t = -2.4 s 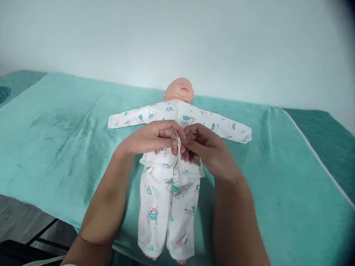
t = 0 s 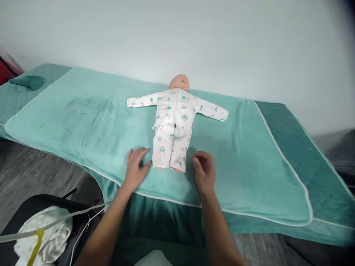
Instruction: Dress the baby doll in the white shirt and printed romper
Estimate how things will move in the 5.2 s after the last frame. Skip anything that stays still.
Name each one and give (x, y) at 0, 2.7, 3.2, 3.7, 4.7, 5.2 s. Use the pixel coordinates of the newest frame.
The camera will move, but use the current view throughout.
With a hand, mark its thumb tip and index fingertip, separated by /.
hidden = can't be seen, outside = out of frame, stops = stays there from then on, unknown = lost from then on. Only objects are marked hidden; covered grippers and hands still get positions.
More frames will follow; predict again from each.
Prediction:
left hand: (149, 160)/(149, 149) (162, 195)/(166, 195) (162, 194)/(167, 194) (133, 197)/(138, 190) unknown

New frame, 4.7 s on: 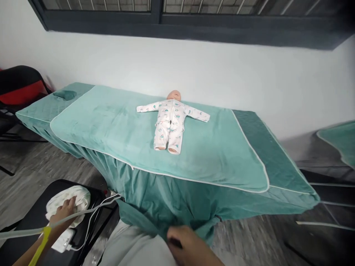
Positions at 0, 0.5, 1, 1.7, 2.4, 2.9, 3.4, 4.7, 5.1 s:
crumpled cream baby garment: hidden hidden (149, 222) (161, 130) (168, 132) (176, 129) hidden (210, 135) (210, 135)
right hand: (168, 240)/(169, 243) (179, 244)/(164, 232) outside/(139, 214) (160, 135)/(160, 131) (172, 131)/(170, 126) (180, 128)/(177, 123) unknown

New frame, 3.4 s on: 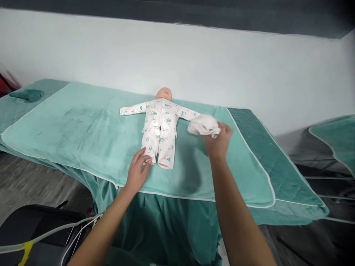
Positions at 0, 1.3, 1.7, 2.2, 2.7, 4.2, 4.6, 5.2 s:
white printed baby shirt: (161, 114) (161, 114) (161, 114) (161, 114) (161, 114) (161, 114) (161, 114) (164, 120)
left hand: (149, 161)/(151, 159) (146, 162)/(148, 162) (147, 163)/(149, 163) (147, 165)/(149, 163) (157, 164)/(157, 159) (145, 157)/(147, 155) (153, 111)/(155, 108) (163, 101)/(168, 100)

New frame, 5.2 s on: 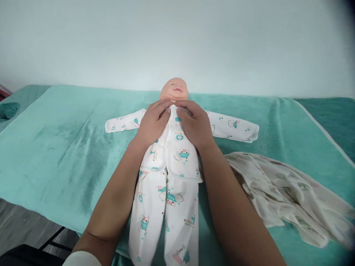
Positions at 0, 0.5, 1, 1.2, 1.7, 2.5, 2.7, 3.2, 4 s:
left hand: (168, 110)/(177, 104) (170, 111)/(176, 105) (169, 112)/(177, 106) (169, 113)/(178, 107) (169, 114)/(176, 110) (169, 125)/(167, 127) (168, 124)/(166, 126) (165, 122)/(167, 126) (169, 123)/(167, 126)
right hand: (180, 111)/(174, 107) (179, 111)/(173, 103) (177, 111)/(173, 102) (179, 113)/(176, 102) (179, 112)/(174, 107) (181, 124)/(178, 114) (179, 132)/(174, 125) (178, 132)/(172, 127) (179, 132)/(170, 127)

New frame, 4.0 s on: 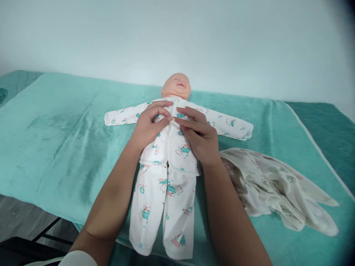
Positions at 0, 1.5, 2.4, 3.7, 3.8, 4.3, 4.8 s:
white printed baby shirt: (172, 136) (174, 136) (174, 138) (174, 134) (174, 134) (175, 128) (177, 136)
left hand: (173, 117)/(171, 120) (173, 122)/(179, 117) (174, 143)/(168, 141) (174, 138)/(172, 141) (174, 137)/(174, 140) (178, 137)/(176, 138) (169, 135)/(169, 136)
right hand: (182, 126)/(175, 120) (184, 125)/(177, 121) (188, 132)/(182, 135) (171, 141)/(176, 133) (172, 141)/(176, 132) (173, 135)/(178, 132) (178, 126)/(184, 131)

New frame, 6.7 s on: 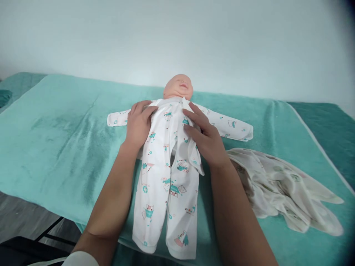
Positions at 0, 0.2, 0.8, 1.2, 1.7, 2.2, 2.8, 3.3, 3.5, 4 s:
white printed baby shirt: (191, 146) (195, 146) (207, 137) (211, 132) (217, 110) (206, 129) (218, 125) (214, 121) (212, 121) (148, 134)
left hand: (148, 116)/(157, 110) (148, 115)/(154, 105) (139, 116)/(143, 104) (143, 115)/(141, 104) (151, 114)/(162, 105) (146, 116)/(155, 105) (144, 117)/(148, 104) (142, 117)/(144, 104) (141, 119)/(144, 104) (137, 117)/(137, 104)
right hand: (184, 127)/(182, 113) (189, 126)/(184, 109) (213, 129)/(213, 110) (227, 129)/(227, 116) (199, 117)/(193, 108) (212, 119)/(205, 111) (177, 109)/(169, 103) (149, 119)/(147, 116) (149, 119)/(149, 116) (158, 111)/(152, 104)

